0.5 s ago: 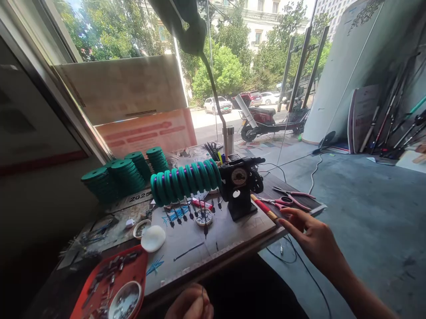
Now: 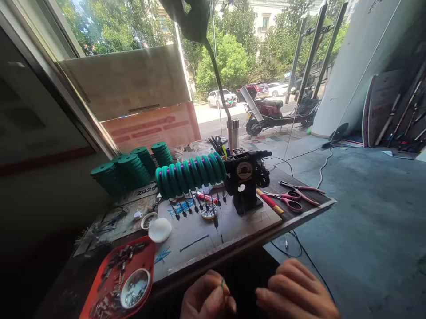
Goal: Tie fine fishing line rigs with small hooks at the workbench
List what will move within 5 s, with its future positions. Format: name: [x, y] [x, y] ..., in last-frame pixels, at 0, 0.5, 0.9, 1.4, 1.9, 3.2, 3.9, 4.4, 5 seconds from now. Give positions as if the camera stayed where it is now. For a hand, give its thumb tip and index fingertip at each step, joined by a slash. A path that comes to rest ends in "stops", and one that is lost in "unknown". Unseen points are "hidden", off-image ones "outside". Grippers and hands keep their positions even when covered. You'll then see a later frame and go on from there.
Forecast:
fine fishing line rig with small metal fitting: hidden [226, 280] [222, 263] [219, 259] [235, 274] [234, 263] [252, 273] [214, 255] [214, 254]
right hand: [265, 297]/[261, 307] outside [228, 260]/[216, 257] [229, 271]/[224, 260] [247, 278]/[244, 289] [240, 256]/[245, 267] [255, 291]/[258, 302] [215, 260]/[215, 263] [202, 244]/[199, 251]

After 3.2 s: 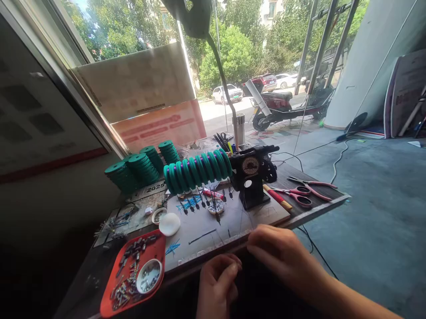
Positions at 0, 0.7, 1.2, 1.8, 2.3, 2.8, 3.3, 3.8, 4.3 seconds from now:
fine fishing line rig with small metal fitting: [240, 254] [258, 264] [220, 247] [220, 245] [246, 264] [247, 263] [207, 253] [227, 260] [199, 247]
left hand: [241, 262]/[242, 271] [262, 264]/[257, 273] [235, 258]/[236, 264] [227, 265]/[234, 256] [248, 265]/[244, 270] [247, 266]/[248, 279] [218, 267]/[232, 261] [229, 266]/[225, 269] [209, 260]/[220, 258]
right hand: [245, 247]/[251, 258] [261, 281]/[264, 291] [222, 251]/[221, 254] [208, 237]/[206, 243] [248, 283]/[251, 287] [261, 289]/[272, 310] [200, 247]/[201, 253] [229, 297]/[232, 307] [183, 242]/[186, 247]

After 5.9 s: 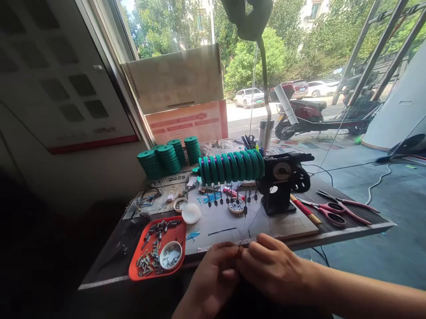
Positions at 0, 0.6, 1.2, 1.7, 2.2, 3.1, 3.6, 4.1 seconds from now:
fine fishing line rig with small metal fitting: [240, 248] [242, 248] [240, 246] [229, 239] [238, 247] [236, 244] [239, 250] [226, 239]
left hand: [238, 248]/[231, 245] [234, 249]/[243, 257] [240, 252]/[234, 250] [227, 249]/[239, 245] [238, 249]/[230, 250] [237, 250]/[231, 249] [240, 253]/[243, 264] [232, 248]/[241, 251]
right hand: [247, 265]/[245, 269] [245, 289]/[256, 315] [245, 255]/[243, 266] [220, 238]/[222, 244] [247, 266]/[249, 275] [239, 250]/[236, 258] [236, 286]/[243, 303] [217, 237]/[216, 238]

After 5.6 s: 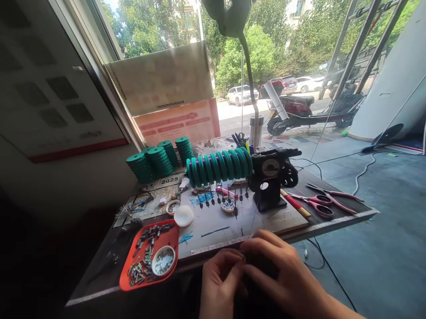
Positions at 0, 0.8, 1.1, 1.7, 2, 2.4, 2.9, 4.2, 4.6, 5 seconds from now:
fine fishing line rig with small metal fitting: [243, 255] [224, 252] [242, 257] [250, 262] [256, 264] [258, 266] [259, 265] stops
left hand: [251, 260]/[247, 267] [236, 260]/[237, 257] [238, 257]/[232, 252] [255, 265]/[251, 270] [259, 270]/[254, 266] [261, 270]/[257, 270] [257, 266]/[258, 274] [263, 268]/[260, 275] [264, 268]/[260, 275] [258, 265]/[258, 274]
right hand: [248, 259]/[244, 260] [215, 250]/[215, 253] [249, 262]/[252, 275] [247, 272]/[252, 276] [262, 266]/[267, 272] [259, 270]/[261, 271] [277, 307]/[294, 314] [275, 267]/[263, 269] [269, 271]/[258, 275] [260, 257]/[260, 265]

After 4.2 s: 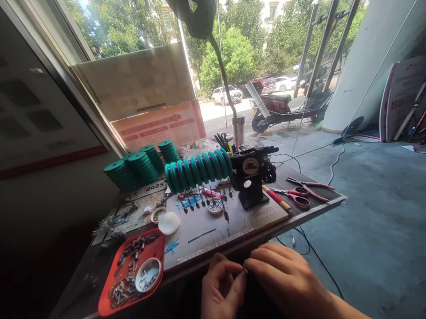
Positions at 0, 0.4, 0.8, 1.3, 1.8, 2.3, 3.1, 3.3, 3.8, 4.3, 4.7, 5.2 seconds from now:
fine fishing line rig with small metal fitting: [244, 267] [242, 264] [242, 265] [240, 265] [238, 265] [239, 262] [241, 265] [241, 265] [244, 256] [241, 252] [201, 249] [200, 260]
left hand: [247, 271]/[246, 277] [248, 271]/[246, 278] [243, 268]/[243, 277] [236, 293]/[244, 280] [238, 291]/[243, 278] [246, 268]/[244, 275] [241, 275]/[241, 273] [239, 276]/[243, 274] [243, 257]/[246, 272] [244, 254]/[241, 271] [205, 259]/[201, 280] [189, 262]/[192, 264]
right hand: [256, 269]/[246, 272] [251, 274]/[242, 279] [243, 260]/[245, 267] [243, 269]/[243, 275] [238, 271]/[242, 282] [243, 265]/[244, 272] [243, 280]/[244, 295] [247, 277]/[248, 295] [251, 236]/[255, 257] [251, 236]/[255, 256] [212, 249]/[206, 244] [214, 254]/[211, 264]

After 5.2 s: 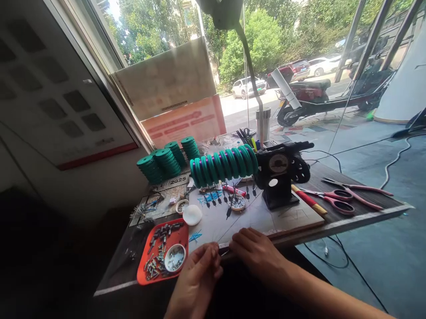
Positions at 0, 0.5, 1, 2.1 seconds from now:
fine fishing line rig with small metal fitting: [223, 250] [231, 256] stops
left hand: [213, 249]/[215, 251] [231, 262]/[232, 266] [233, 259]/[239, 259] [231, 263]/[232, 269]
right hand: [236, 246]/[234, 255] [244, 259]/[243, 266] [245, 258]/[245, 267] [248, 263]/[247, 271]

